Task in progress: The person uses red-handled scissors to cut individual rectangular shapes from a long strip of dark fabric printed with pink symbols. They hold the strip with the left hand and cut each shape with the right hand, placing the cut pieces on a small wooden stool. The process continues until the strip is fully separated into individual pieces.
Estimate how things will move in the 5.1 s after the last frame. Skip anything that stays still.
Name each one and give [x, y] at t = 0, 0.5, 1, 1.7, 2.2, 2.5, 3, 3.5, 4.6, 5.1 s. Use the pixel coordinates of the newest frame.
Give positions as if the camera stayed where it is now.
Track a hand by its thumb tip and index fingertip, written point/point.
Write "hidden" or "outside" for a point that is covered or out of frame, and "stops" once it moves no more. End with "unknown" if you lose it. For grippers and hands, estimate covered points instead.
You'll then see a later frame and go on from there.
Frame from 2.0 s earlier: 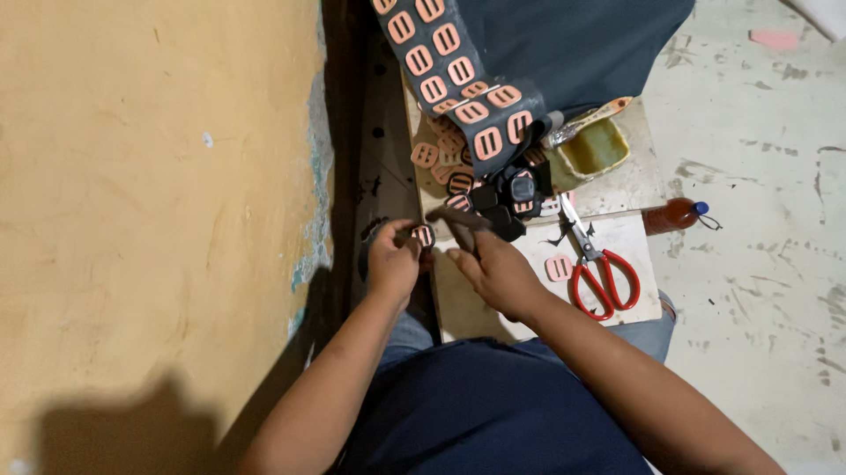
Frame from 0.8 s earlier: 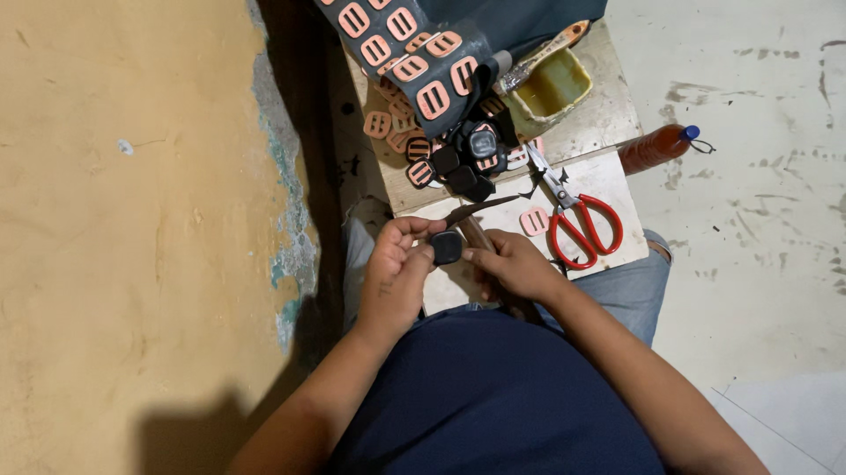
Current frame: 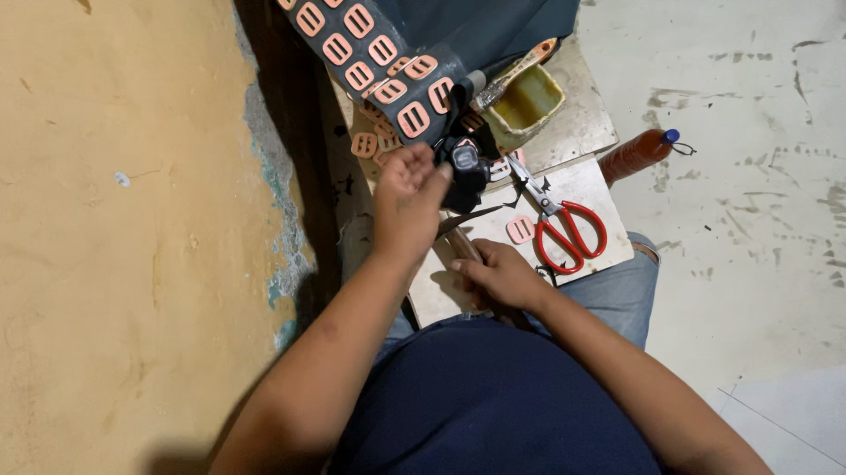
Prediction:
red-handled scissors: [558, 220] [558, 220] [558, 220] [558, 220] [547, 203] [549, 189] [580, 193] [580, 193] [571, 238] [579, 308]
wooden-handled hammer: [461, 245] [462, 241] [459, 242] [465, 251] [492, 268] stops
small black fabric-covered buckle: [475, 209] [502, 179] [502, 179] [502, 179] [502, 179] [502, 179] [502, 179] [502, 179] hidden hidden
dark fabric sheet with pink buckles: [443, 36] [443, 36] [443, 36] [436, 21] outside outside outside outside [500, 67] [501, 68]
right hand: [455, 266]/[461, 270] [454, 264]/[462, 268] [450, 263]/[457, 260] [469, 272]/[484, 262] [535, 230]/[547, 218] [544, 202]/[574, 165] [515, 126]/[516, 123] outside [570, 256]/[579, 227] [581, 328]/[572, 318]

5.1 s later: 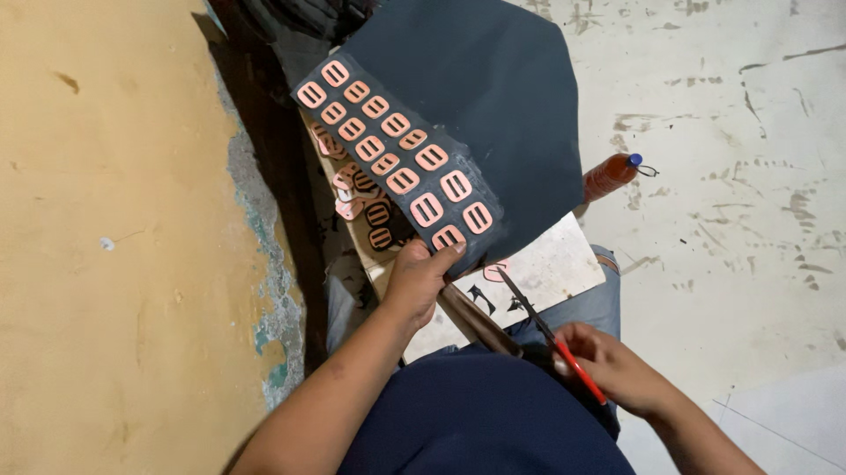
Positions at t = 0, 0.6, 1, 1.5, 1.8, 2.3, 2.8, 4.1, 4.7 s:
red-handled scissors: [553, 338] [526, 305] [525, 303] [525, 302] [522, 301] [502, 275] [506, 275] [486, 242] [480, 225]
left hand: [461, 243]/[468, 234] [460, 247]/[467, 239] [458, 248]/[465, 242] [460, 248]/[467, 241] [453, 238]/[460, 236] [457, 241]/[464, 240] [439, 226]/[445, 224] [439, 221]/[448, 217] [415, 181]/[400, 151]
right hand: [559, 356]/[551, 346] [515, 309]/[513, 316] [513, 309]/[511, 316] [515, 310]/[518, 322] [512, 310]/[515, 319] [486, 278]/[486, 287] [494, 280]/[500, 296] [470, 244]/[475, 262] [468, 228]/[470, 249]

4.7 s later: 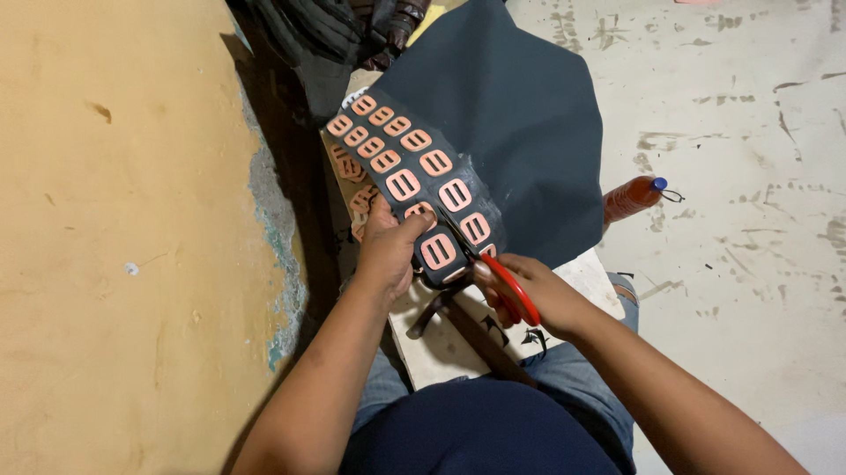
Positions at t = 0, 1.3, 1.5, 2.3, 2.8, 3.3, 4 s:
red-handled scissors: [494, 269] [473, 244] [479, 259] [471, 208] [468, 209] [468, 196] [455, 185]
dark fabric sheet with pink buckles: [486, 145] [490, 132] [493, 129] [501, 122] stops
left hand: [430, 216]/[416, 185] [410, 184]/[394, 154] [402, 161]/[400, 140] [412, 161]/[407, 124] [411, 165]/[404, 126] [401, 143]/[393, 108] [403, 153]/[399, 118]
right hand: [482, 266]/[484, 285] [459, 230]/[458, 266] [478, 243]/[467, 281] [458, 195]/[455, 224] [457, 198]/[456, 230] [460, 178]/[456, 220] [443, 173]/[444, 205]

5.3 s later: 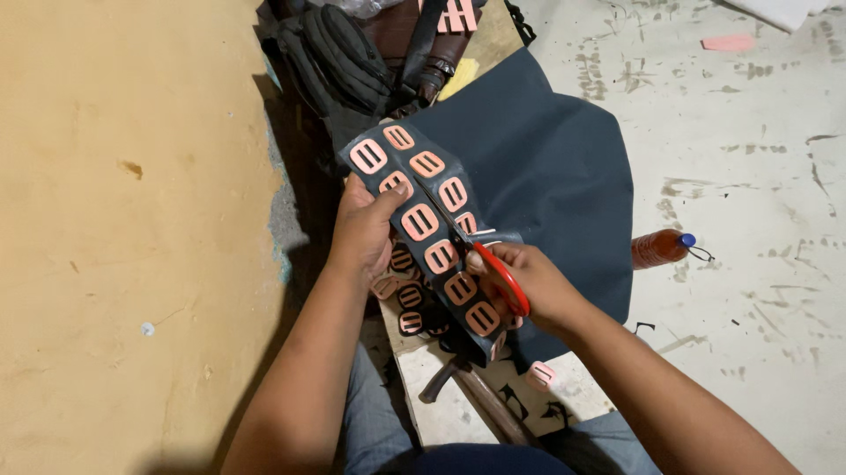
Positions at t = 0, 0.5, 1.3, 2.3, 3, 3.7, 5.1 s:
red-handled scissors: [485, 259] [486, 249] [472, 241] [544, 413] outside [637, 403] outside
dark fabric sheet with pink buckles: [529, 195] [530, 193] [531, 195] [538, 228] [538, 228] [538, 228] [564, 201]
dark fabric strip with pink buckles: hidden hidden hidden [443, 410] outside [500, 416] [549, 408]
left hand: [406, 185]/[394, 154] [405, 196]/[402, 161] [391, 192]/[393, 174] [435, 422]/[443, 402] outside [392, 397]/[362, 379] [609, 317]/[598, 317]
right hand: [471, 256]/[477, 278] [471, 247]/[465, 258] [459, 239]/[459, 253] [526, 425]/[521, 397] outside/[544, 463] [620, 422]/[634, 394] outside

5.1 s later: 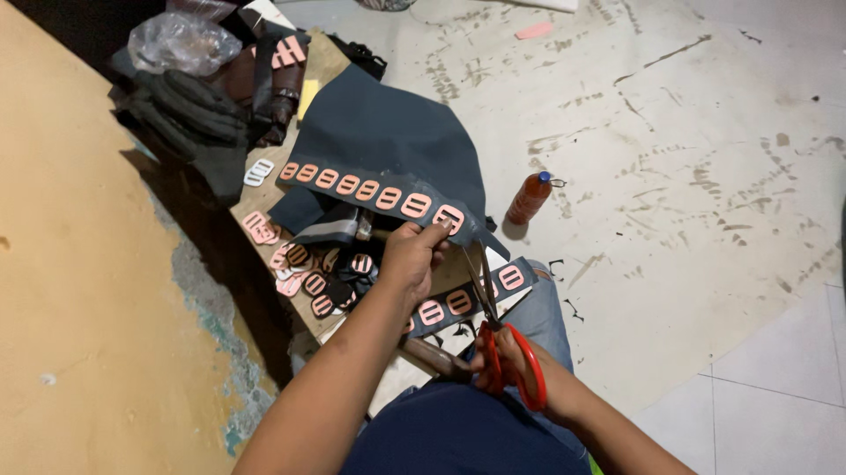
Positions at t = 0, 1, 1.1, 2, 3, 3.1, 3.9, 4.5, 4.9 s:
red-handled scissors: [500, 339] [464, 300] [467, 303] [463, 306] [470, 318] [471, 318] [457, 303] [435, 295] [438, 298]
dark fabric sheet with pink buckles: [390, 152] [390, 151] [390, 151] [404, 174] [402, 180] [402, 181] [399, 185] [397, 183] [393, 189]
left hand: [448, 221]/[443, 226] [464, 226]/[458, 235] [464, 228]/[458, 236] [419, 262]/[419, 254] [400, 282]/[402, 264] [399, 286]/[400, 265] [383, 271]/[381, 260] [385, 275]/[377, 253] [369, 258]/[361, 242]
right hand: [506, 325]/[477, 345] [476, 281]/[447, 302] [476, 283]/[447, 303] [463, 288]/[443, 324] [462, 313]/[465, 336] [459, 317]/[464, 335] [442, 303]/[450, 322] [422, 291]/[426, 312] [422, 293]/[429, 313]

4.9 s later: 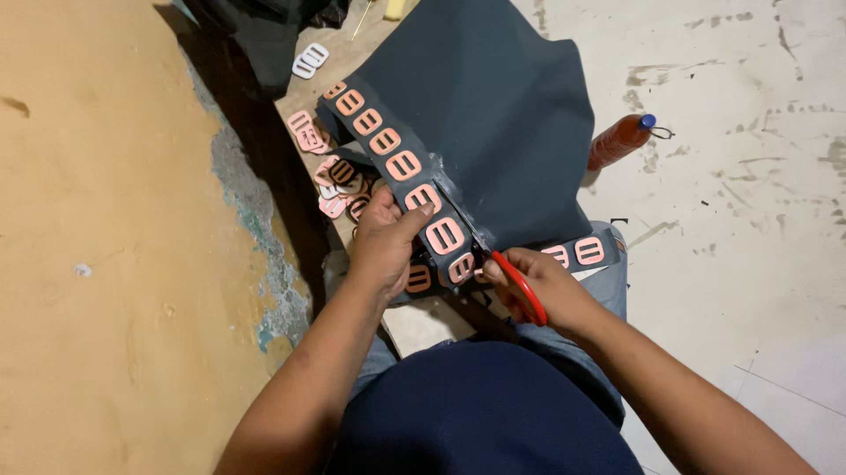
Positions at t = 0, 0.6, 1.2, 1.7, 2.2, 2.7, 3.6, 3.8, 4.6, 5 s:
red-handled scissors: [504, 268] [496, 252] [491, 236] [496, 230] [485, 208] [477, 190] [460, 157] [456, 155] [437, 142] [415, 120]
dark fabric sheet with pink buckles: [476, 119] [478, 121] [484, 116] [484, 108] [496, 104] [495, 100] [492, 87] [494, 85] [486, 76] [484, 73]
left hand: [431, 206]/[425, 183] [438, 209]/[432, 184] [436, 199]/[423, 164] [411, 145]/[399, 122] [420, 160]/[404, 123] [406, 136]/[391, 98] [387, 108]/[377, 81] [382, 110]/[372, 80] [363, 95]/[354, 75] [358, 104]/[353, 83]
right hand: [487, 261]/[487, 280] [482, 242]/[477, 266] [474, 224]/[474, 255] [479, 222]/[482, 247] [467, 193]/[470, 225] [460, 179]/[465, 211] [441, 143]/[435, 173] [437, 144]/[441, 174] [419, 133]/[428, 162] [398, 108]/[408, 141]

